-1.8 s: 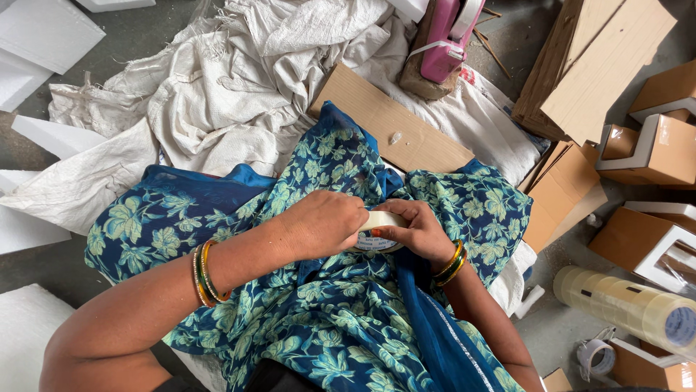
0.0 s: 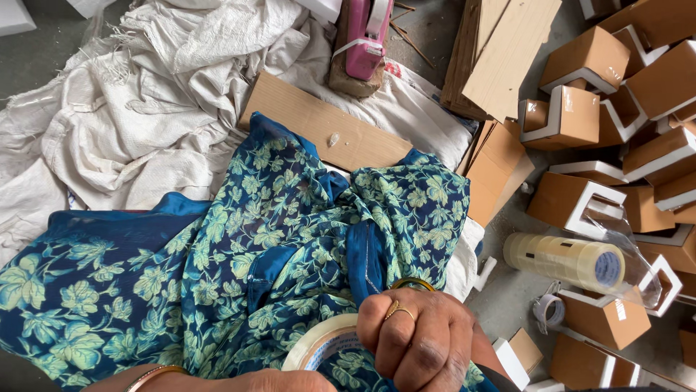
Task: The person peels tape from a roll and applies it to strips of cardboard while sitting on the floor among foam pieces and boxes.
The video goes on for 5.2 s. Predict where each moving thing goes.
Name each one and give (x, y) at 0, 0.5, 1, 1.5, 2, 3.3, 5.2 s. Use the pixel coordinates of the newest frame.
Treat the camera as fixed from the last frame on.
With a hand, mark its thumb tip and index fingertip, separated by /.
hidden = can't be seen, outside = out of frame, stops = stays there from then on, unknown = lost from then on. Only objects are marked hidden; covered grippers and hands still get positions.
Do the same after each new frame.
clear tape roll: (332, 351) (352, 334) (322, 247) (314, 236) (312, 241) (309, 243) (347, 330)
right hand: (437, 385)/outside (450, 371)/outside (371, 258)/(373, 200) (347, 240)/(343, 231) (339, 245)/(342, 238) (335, 244)/(333, 238) (445, 381)/(428, 384)

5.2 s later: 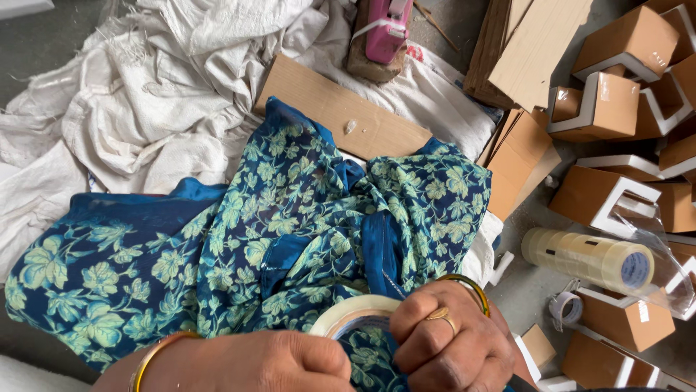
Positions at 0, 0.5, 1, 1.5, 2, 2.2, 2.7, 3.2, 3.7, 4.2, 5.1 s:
clear tape roll: (359, 329) (366, 237) (369, 236) (362, 245) (357, 248) (355, 250) (342, 272) (350, 249) stops
right hand: (459, 388)/(441, 388) (381, 262)/(369, 229) (364, 252)/(357, 227) (357, 254)/(349, 236) (350, 258)/(342, 243) (347, 261)/(339, 245) (350, 275)/(338, 256) (356, 260)/(345, 246) (350, 259)/(341, 247) stops

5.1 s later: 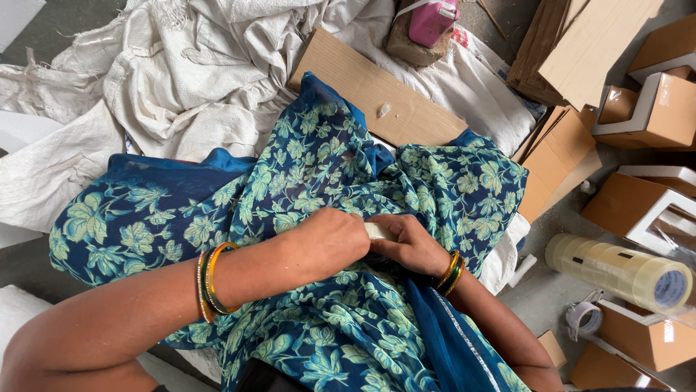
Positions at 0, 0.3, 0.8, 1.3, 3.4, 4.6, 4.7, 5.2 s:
clear tape roll: (376, 232) (376, 233) (352, 262) (372, 239) (376, 320) (364, 228) (362, 227) (359, 227)
left hand: (344, 248)/(346, 241) (347, 248)/(347, 246) (330, 205)/(328, 200) (361, 265)/(370, 222) outside/(315, 381) (372, 256)/(376, 219) (370, 251)/(374, 215) (365, 246)/(369, 215)
right hand: (370, 245)/(363, 231) (370, 246)/(362, 230) (362, 274)/(349, 255) (389, 251)/(379, 232) outside/(465, 390) (396, 244)/(400, 224) (395, 240)/(397, 223) (390, 230)/(392, 222)

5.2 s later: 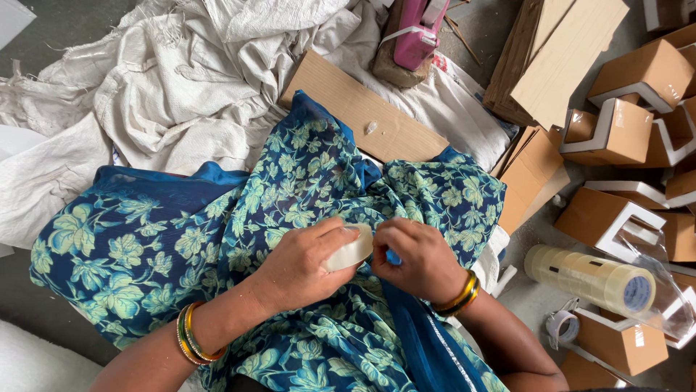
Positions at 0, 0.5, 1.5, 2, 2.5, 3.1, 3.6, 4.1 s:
left hand: (354, 266)/(358, 235) (361, 269)/(354, 246) (357, 267)/(351, 245) (342, 250)/(341, 240) (330, 262)/(332, 256) (309, 253)/(310, 240) (313, 250)/(313, 248) (315, 253)/(311, 241)
right hand: (378, 250)/(380, 242) (378, 261)/(374, 246) (379, 240)/(373, 215) (362, 261)/(355, 236) (352, 256)/(342, 234) (342, 247)/(331, 229) (335, 250)/(326, 232) (328, 251)/(326, 239)

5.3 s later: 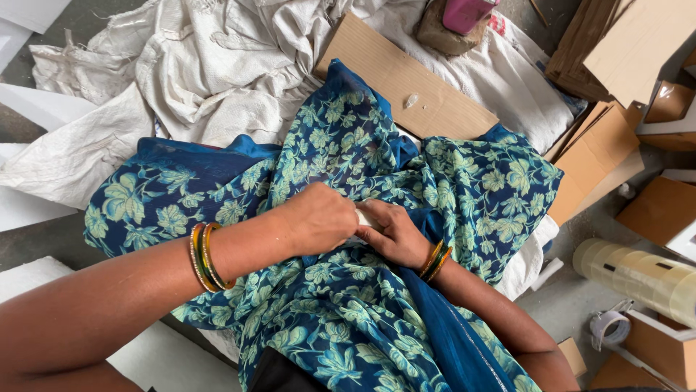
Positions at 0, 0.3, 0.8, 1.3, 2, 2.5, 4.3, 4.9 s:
clear tape roll: (363, 220) (360, 220) (373, 228) (380, 230) (397, 228) (398, 231) (383, 335) (388, 326)
left hand: (340, 229)/(335, 227) (341, 229)/(332, 221) (356, 232)/(351, 221) (362, 238)/(356, 224) (387, 232)/(383, 215) (387, 230)/(392, 215) outside (343, 345)/(347, 353)
right hand: (358, 231)/(351, 206) (353, 231)/(351, 210) (378, 226)/(378, 207) (377, 232)/(377, 222) (408, 213)/(406, 211) (413, 222)/(417, 219) outside (452, 375)/(439, 376)

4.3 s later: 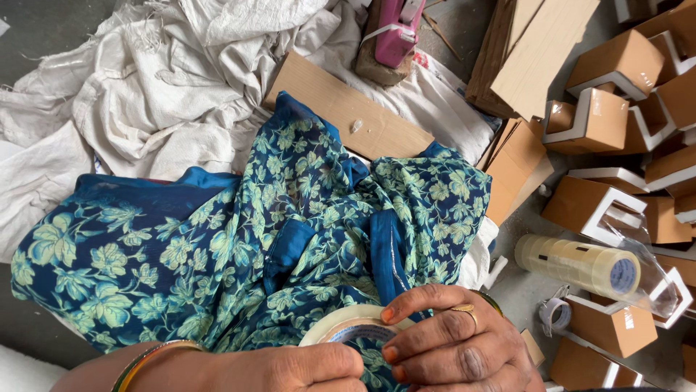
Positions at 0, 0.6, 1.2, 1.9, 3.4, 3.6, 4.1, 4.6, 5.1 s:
clear tape roll: (353, 338) (357, 332) (346, 205) (354, 205) (365, 197) (364, 198) (370, 186) (393, 214) (365, 221)
left hand: outside (316, 360)/(321, 365) (331, 229)/(349, 213) (345, 236)/(349, 214) (379, 236)/(372, 223) (376, 236)/(372, 221) (381, 231)/(377, 201) (376, 237)/(382, 231) (343, 265)/(351, 245)
right hand: (455, 385)/(418, 382) (419, 366)/(408, 370) (385, 265)/(405, 200) (414, 182)/(408, 182) (491, 153)/(481, 151) (618, 133)/(598, 137) outside outside (690, 242)/outside

